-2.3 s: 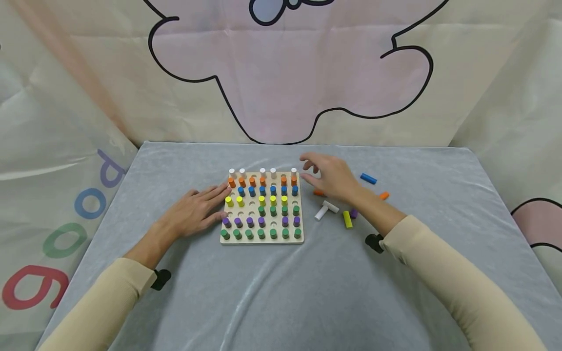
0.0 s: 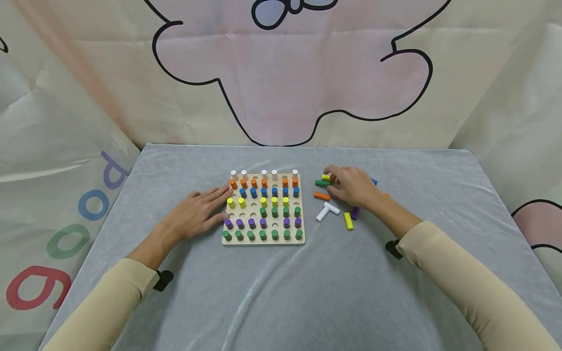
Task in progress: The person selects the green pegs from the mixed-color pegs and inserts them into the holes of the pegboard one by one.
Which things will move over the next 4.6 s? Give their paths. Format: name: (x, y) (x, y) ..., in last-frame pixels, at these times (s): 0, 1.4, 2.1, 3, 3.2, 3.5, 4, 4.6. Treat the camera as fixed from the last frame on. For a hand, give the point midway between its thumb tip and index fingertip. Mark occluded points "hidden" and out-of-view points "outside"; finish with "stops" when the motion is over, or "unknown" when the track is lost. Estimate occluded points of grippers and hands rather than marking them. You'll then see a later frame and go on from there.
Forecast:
green wooden peg: (322, 182) (303, 181) (265, 191) (248, 206) (249, 207) (250, 208) (250, 209) (252, 212)
right hand: (330, 182) (303, 175) (265, 188) (246, 206) stops

